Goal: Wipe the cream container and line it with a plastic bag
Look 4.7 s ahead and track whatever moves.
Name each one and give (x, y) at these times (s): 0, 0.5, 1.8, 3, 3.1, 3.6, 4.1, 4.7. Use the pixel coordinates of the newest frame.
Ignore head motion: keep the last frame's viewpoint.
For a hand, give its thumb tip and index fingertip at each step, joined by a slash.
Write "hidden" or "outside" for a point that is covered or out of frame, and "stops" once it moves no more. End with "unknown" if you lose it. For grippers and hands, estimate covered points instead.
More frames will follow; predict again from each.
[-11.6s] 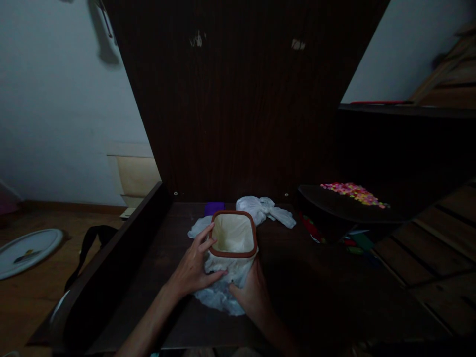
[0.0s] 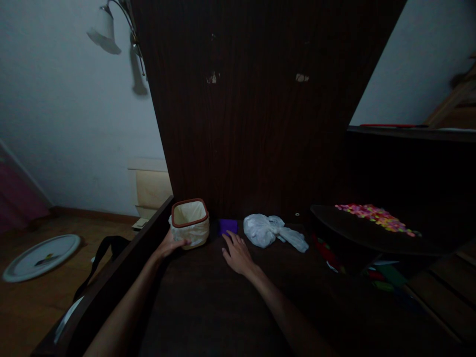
left hand: (191, 239)/(186, 218) (191, 233)/(183, 217) (205, 251)/(205, 241) (227, 289)/(234, 263) stops
right hand: (224, 249)/(222, 236) (223, 250)/(223, 236) (251, 280)/(247, 261) (250, 290)/(244, 268) stops

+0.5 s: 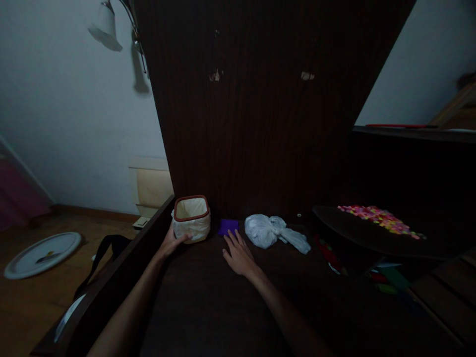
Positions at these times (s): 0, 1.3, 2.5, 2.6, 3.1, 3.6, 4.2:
left hand: (191, 233)/(184, 217) (206, 252)/(206, 242) (228, 291)/(235, 264) stops
right hand: (224, 251)/(224, 237) (252, 282)/(248, 263) (251, 292)/(245, 269) stops

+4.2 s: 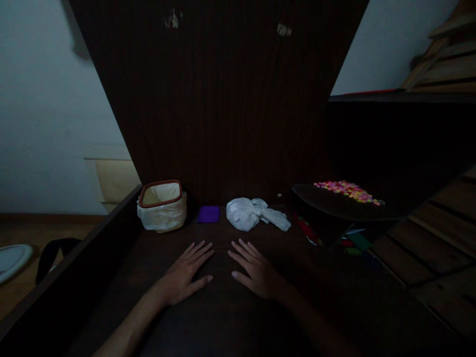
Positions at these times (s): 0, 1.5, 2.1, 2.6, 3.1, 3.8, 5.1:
cream plastic container: (162, 205) (162, 205) (162, 205) (162, 205) (162, 205) (162, 201) (214, 266)
red-brown container rim: (161, 193) (161, 193) (161, 193) (161, 193) (161, 193) (160, 193) (215, 244)
white plastic liner bag: (162, 213) (162, 213) (162, 213) (162, 213) (162, 213) (167, 202) (220, 282)
left hand: (211, 279)/(216, 252) (209, 280)/(216, 253) (209, 280)/(217, 253) (209, 279)/(217, 253) (210, 277)/(215, 252) (175, 212)/(175, 199) (216, 273)/(210, 254)
right hand: (233, 275)/(227, 253) (232, 277)/(225, 254) (231, 276)/(225, 253) (232, 277)/(226, 254) (258, 210)/(260, 207) (256, 219)/(257, 221) (219, 285)/(213, 216)

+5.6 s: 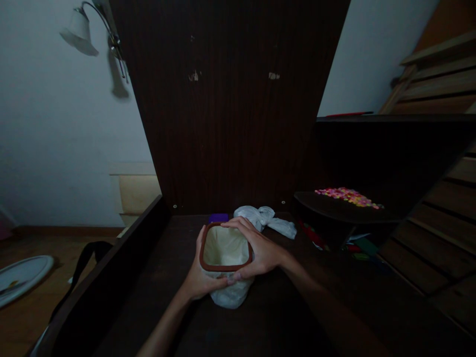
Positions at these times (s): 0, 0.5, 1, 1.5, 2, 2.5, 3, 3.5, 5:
red-brown container rim: (226, 247) (231, 243) (230, 243) (285, 232) (290, 260) stops
white plastic liner bag: (229, 278) (231, 276) (232, 274) (234, 273) (230, 277) (229, 276) (231, 265) (234, 237) (242, 199)
left hand: (233, 279)/(207, 227) (234, 284)/(217, 237) (236, 283)/(216, 232) (232, 287)/(204, 230) (207, 315)/(190, 254) (209, 301)/(208, 273) (221, 296)/(209, 261) (247, 258)/(244, 242) (245, 209)/(236, 178)
right hand: (235, 285)/(220, 228) (240, 273)/(228, 229) (240, 271)/(230, 240) (289, 256)/(280, 232) (301, 290)/(285, 257) (275, 287)/(271, 289) (262, 281)/(276, 246) (250, 255)/(236, 236) unknown

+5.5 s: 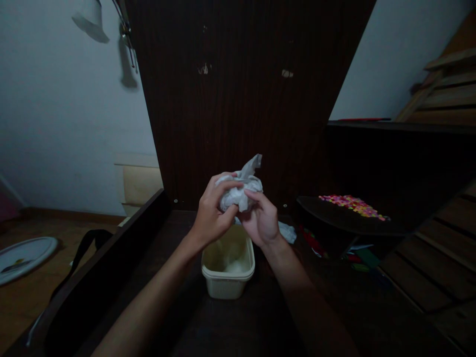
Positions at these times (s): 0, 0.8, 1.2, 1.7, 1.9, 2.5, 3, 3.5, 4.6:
white plastic liner bag: (239, 191) (178, 216) (182, 213) (182, 213) (180, 213) (181, 211) (180, 215) stops
knotted white plastic bag: (286, 233) (286, 233) (286, 233) (286, 233) (286, 233) (286, 233) (286, 233) (255, 215) (243, 196)
left hand: (234, 206)/(245, 190) (190, 224)/(191, 216) (185, 217)/(183, 212) (180, 218)/(182, 215) (186, 215)/(184, 219) (187, 215)/(180, 211) (209, 218)/(215, 210) (211, 229)/(214, 221) (242, 204)/(244, 196)
right hand: (247, 190)/(240, 185) (274, 212)/(270, 211) (278, 215)/(274, 215) (278, 216)/(275, 216) (276, 216)/(274, 218) (273, 218)/(272, 220) (282, 218)/(280, 220) (269, 225)/(268, 225) (246, 195)/(250, 196)

